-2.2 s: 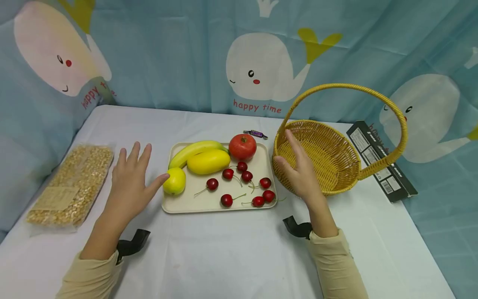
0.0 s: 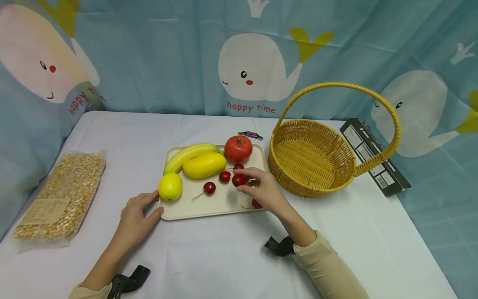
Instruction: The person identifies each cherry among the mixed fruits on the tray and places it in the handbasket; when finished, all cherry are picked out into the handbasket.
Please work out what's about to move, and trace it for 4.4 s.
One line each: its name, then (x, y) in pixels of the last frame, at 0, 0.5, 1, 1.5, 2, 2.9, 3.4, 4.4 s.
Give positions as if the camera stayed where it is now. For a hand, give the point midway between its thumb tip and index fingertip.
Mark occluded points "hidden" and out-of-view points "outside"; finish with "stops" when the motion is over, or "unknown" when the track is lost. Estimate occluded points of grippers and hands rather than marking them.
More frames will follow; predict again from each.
dark red cherry: (238, 180) (299, 151) (302, 156) (299, 159) (297, 163) (293, 167) stops
right hand: (230, 182) (292, 149) (296, 154) (293, 158) (291, 162) (267, 173) (250, 200) (247, 199)

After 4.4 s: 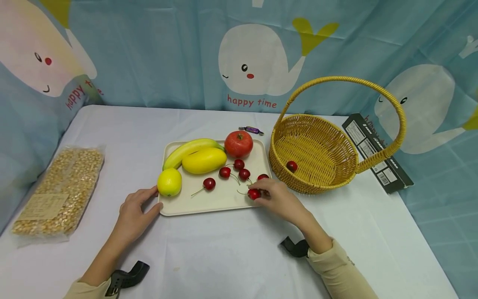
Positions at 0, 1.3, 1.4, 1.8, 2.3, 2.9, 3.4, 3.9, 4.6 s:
bright red cherry: (254, 194) (319, 147) (318, 149) (312, 155) (310, 158) (307, 164) stops
right hand: (247, 196) (317, 146) (316, 147) (308, 155) (307, 157) (307, 151) (291, 161) (265, 188) (259, 195)

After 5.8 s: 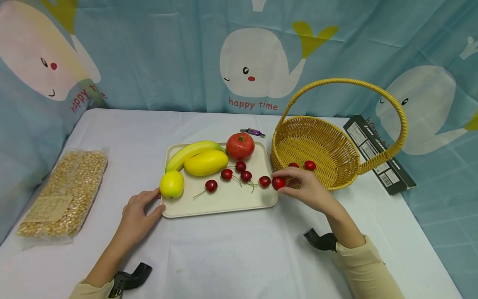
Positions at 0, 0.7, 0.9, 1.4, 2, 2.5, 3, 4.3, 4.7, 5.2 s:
red cherry: (279, 183) (311, 163) (312, 166) (312, 167) (309, 169) (306, 174) stops
right hand: (271, 185) (305, 162) (306, 164) (305, 167) (303, 168) (305, 163) (294, 157) (255, 184) (254, 187) (252, 190)

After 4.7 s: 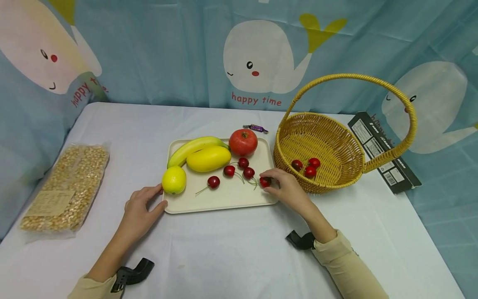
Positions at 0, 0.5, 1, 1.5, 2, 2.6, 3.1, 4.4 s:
red cherry: (265, 181) (264, 185) (274, 174) (308, 144) (312, 143) (309, 149) (298, 154) (298, 154)
right hand: (257, 184) (255, 188) (267, 175) (303, 143) (305, 142) (303, 148) (304, 147) (250, 158)

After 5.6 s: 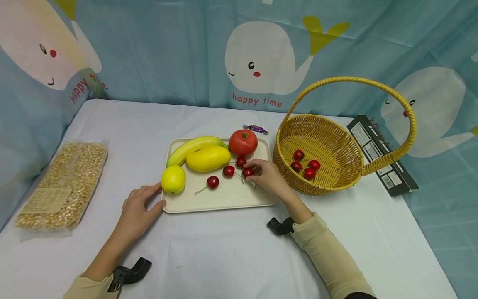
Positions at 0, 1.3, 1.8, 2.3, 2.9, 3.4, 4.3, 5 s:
dark red cherry: (248, 173) (313, 140) (314, 145) (313, 149) (307, 152) stops
right hand: (240, 174) (308, 137) (311, 142) (309, 148) (309, 144) (273, 137) (232, 165) (235, 173)

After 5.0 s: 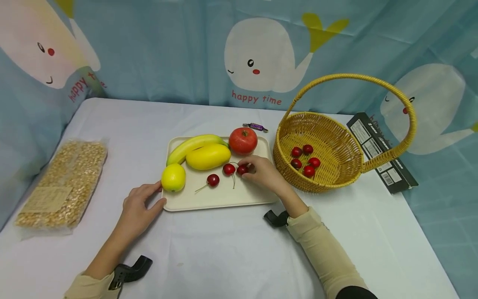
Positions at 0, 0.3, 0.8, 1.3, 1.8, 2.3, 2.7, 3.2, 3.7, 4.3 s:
dark red cherry: (243, 169) (249, 163) (284, 143) (296, 146) (293, 150) (289, 156) (289, 156) (289, 156) (289, 156) hidden
red cherry: (229, 169) (229, 169) (229, 169) (229, 169) (229, 169) (229, 169) (229, 169) (229, 169) (230, 171) (258, 156)
right hand: (235, 171) (242, 165) (277, 144) (292, 145) (289, 149) (289, 147) (273, 142) (228, 164) (222, 173) (249, 159)

